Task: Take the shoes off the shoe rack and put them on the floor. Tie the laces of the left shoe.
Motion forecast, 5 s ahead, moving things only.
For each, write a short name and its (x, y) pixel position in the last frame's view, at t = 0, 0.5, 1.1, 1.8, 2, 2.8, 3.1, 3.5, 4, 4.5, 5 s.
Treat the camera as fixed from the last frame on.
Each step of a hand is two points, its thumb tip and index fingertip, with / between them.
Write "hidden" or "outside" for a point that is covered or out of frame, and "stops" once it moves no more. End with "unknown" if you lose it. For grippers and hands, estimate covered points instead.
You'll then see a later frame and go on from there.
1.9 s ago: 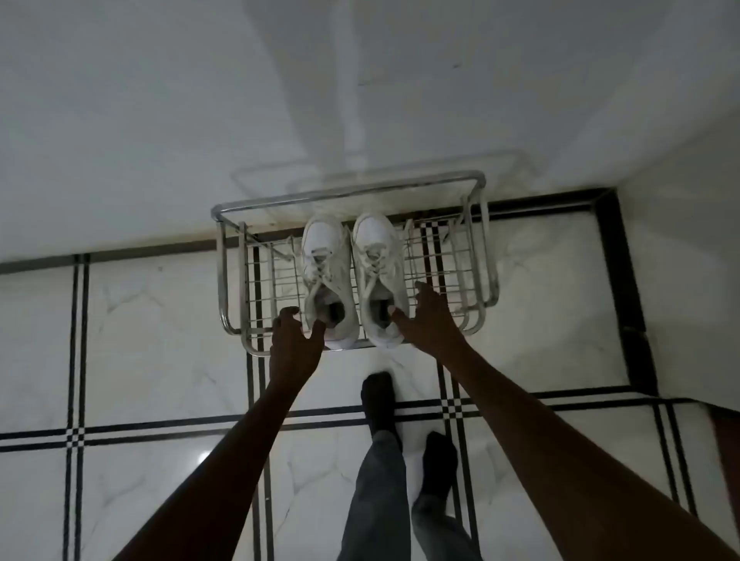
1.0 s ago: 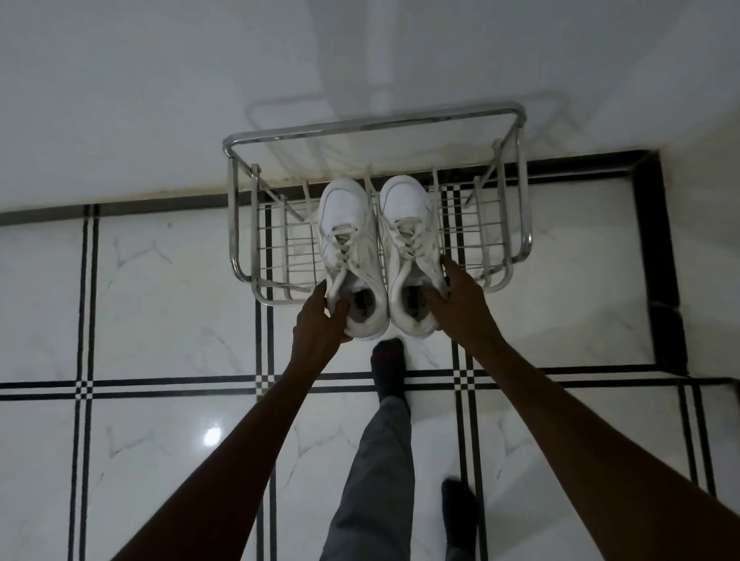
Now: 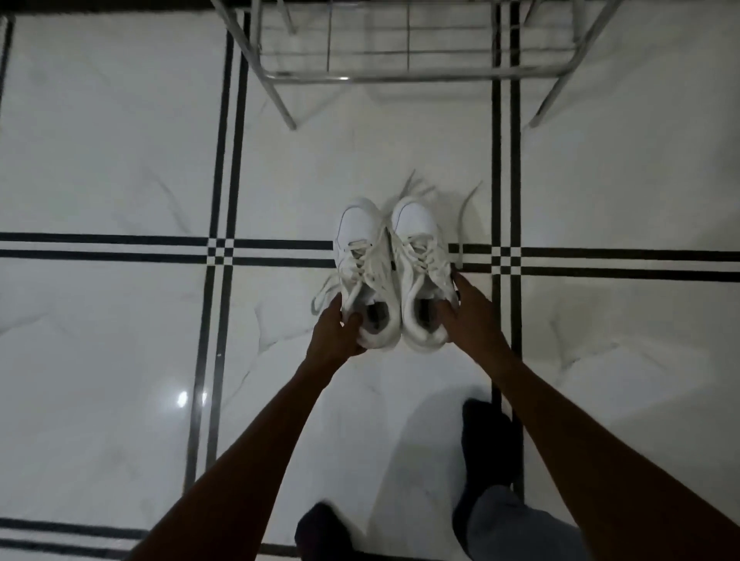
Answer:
white sneaker (left foot): (367, 273) (370, 273) (372, 271) (362, 290) (363, 294) (355, 288) (357, 287) (356, 289) (357, 289) (354, 300) (357, 295)
left hand: (357, 315)/(358, 295) (366, 302)/(353, 284) (372, 285)/(353, 262) (321, 255)/(336, 259) (323, 249)/(338, 242) (339, 267)/(343, 272) (344, 274)/(344, 273) (329, 277)/(329, 278) (327, 260)/(333, 269) (323, 232)/(348, 250) (322, 240)/(340, 242)
right hand: (439, 298)/(447, 274) (433, 287)/(437, 266) (429, 258)/(435, 264) (369, 248)/(364, 252) (358, 235)/(354, 232) (353, 255)/(359, 264) (364, 265)/(372, 275) (372, 259)/(380, 269) (362, 251)/(362, 255) (330, 262)/(348, 274) (352, 248)/(356, 241)

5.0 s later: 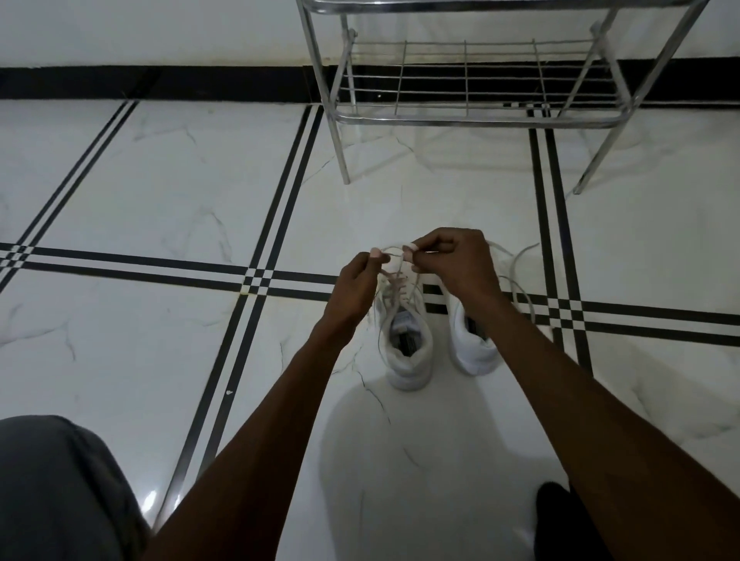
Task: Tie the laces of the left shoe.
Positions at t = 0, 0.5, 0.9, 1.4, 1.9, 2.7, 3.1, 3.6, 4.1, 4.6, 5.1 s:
left hand: (376, 246)/(391, 259) (332, 275)/(334, 280) (323, 295)/(314, 320) (379, 304)/(386, 293) (358, 305)/(365, 303) (365, 309)/(366, 310) (362, 311)/(365, 311) (369, 256)/(381, 273) (378, 260)/(393, 257) (384, 269)/(384, 259) (381, 276)/(373, 259)
right hand: (407, 257)/(412, 251) (443, 262)/(446, 271) (449, 272)/(484, 243) (423, 300)/(410, 303) (434, 305)/(439, 311) (434, 339)/(430, 316) (435, 317)/(431, 313) (423, 240)/(413, 260) (409, 266)/(398, 247) (398, 275)/(393, 271) (395, 283)/(394, 277)

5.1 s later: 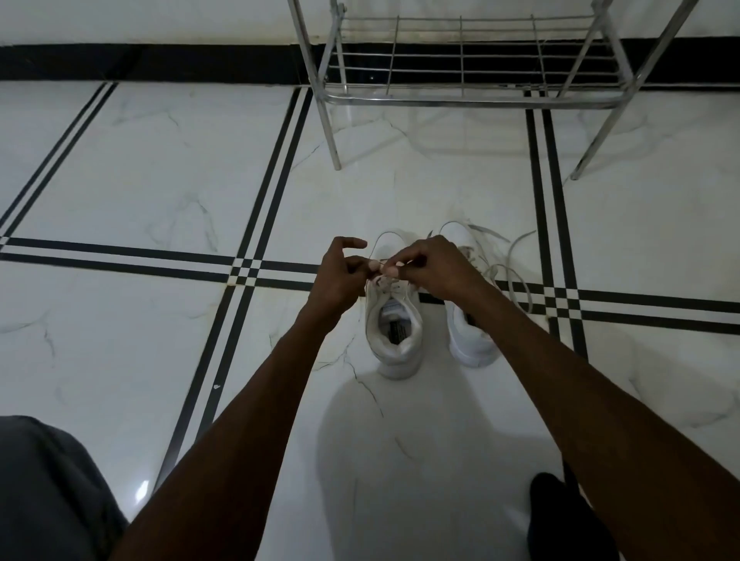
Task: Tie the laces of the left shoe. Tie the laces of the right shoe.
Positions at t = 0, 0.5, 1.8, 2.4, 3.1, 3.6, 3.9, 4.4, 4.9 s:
white sneaker (left foot): (393, 305) (393, 306) (393, 305) (393, 305) (391, 305) (374, 303) (370, 294) stops
white sneaker (right foot): (468, 295) (468, 295) (468, 295) (468, 295) (468, 295) (468, 295) (482, 295) (486, 300) (480, 306)
left hand: (373, 265)/(364, 247) (380, 263)/(384, 250) (342, 293)/(341, 278) (350, 294)/(366, 295) (366, 278)/(370, 282) (374, 250)/(370, 254) (462, 269)/(446, 310) (478, 274)/(470, 269) (461, 266)/(450, 272)
right hand: (387, 272)/(386, 266) (391, 261)/(396, 256) (445, 280)/(441, 262) (418, 295)/(413, 293) (411, 300)/(405, 289) (412, 283)/(405, 275) (508, 263)/(514, 291) (490, 276)/(488, 269) (494, 280)/(490, 278)

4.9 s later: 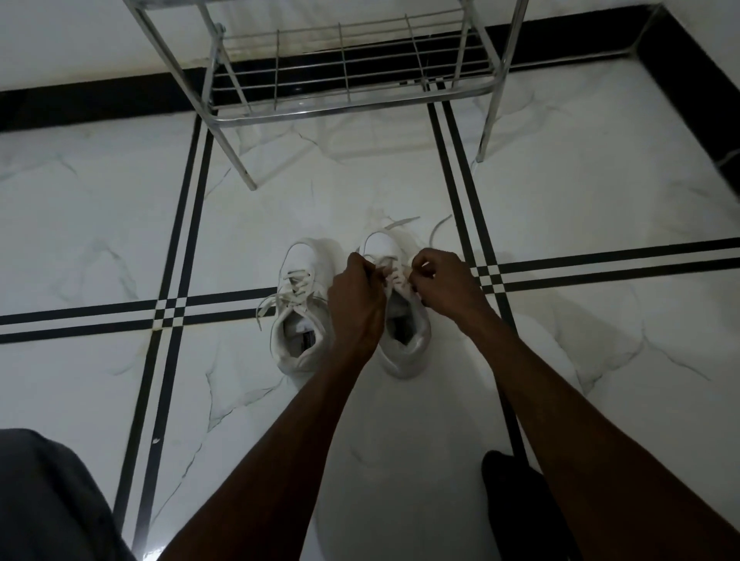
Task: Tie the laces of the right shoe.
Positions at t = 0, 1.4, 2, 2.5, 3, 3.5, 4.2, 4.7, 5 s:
left hand: (376, 267)/(369, 274) (365, 246)/(378, 271) (358, 245)/(373, 252) (319, 260)/(316, 260) (368, 285)/(376, 267) (370, 287)/(371, 288) (346, 307)/(357, 305) (363, 299)/(357, 301) (366, 306)/(362, 303)
right hand: (410, 274)/(407, 273) (368, 265)/(382, 279) (393, 257)/(394, 251) (428, 264)/(427, 266) (424, 276)/(428, 254) (418, 289)/(413, 286) (425, 300)/(423, 298) (427, 290)/(423, 295) (425, 298)/(422, 301)

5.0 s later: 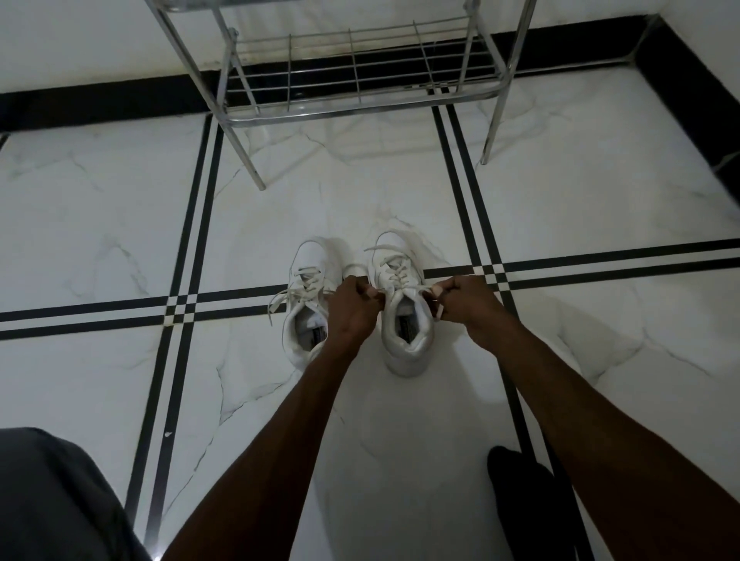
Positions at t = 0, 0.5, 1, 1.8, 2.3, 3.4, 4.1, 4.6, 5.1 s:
left hand: (376, 301)/(372, 298) (375, 241)/(390, 264) (389, 250)/(399, 245) (395, 265)/(386, 231) (380, 264)/(387, 249) (338, 305)/(344, 304) (343, 308)/(353, 294) (374, 289)/(383, 284) (362, 302)/(368, 299)
right hand: (433, 293)/(431, 296) (427, 230)/(415, 253) (414, 264)/(398, 235) (397, 252)/(395, 250) (406, 269)/(406, 264) (450, 286)/(462, 282) (448, 294)/(454, 272) (430, 287)/(419, 281) (449, 299)/(434, 301)

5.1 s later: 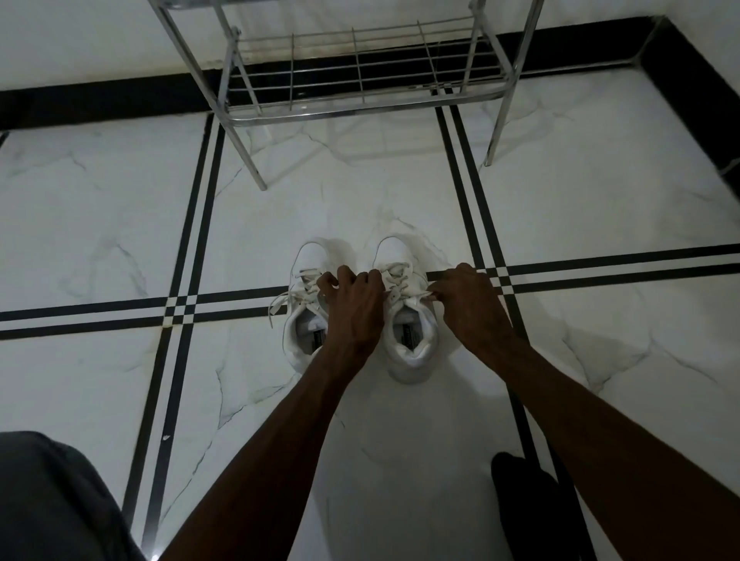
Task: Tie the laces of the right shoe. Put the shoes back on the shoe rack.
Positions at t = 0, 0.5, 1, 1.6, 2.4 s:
white sneaker (left foot): (311, 308) (311, 308) (316, 312) (326, 286) outside
white sneaker (right foot): (405, 308) (403, 308) (380, 302) (381, 275) outside
left hand: (364, 305)/(370, 302) (347, 276)/(351, 271) (314, 321)/(302, 312) (315, 309)/(308, 289) outside
right hand: (452, 303)/(437, 305) (423, 300)/(421, 299) (388, 316)/(393, 284) (397, 289)/(393, 259) outside

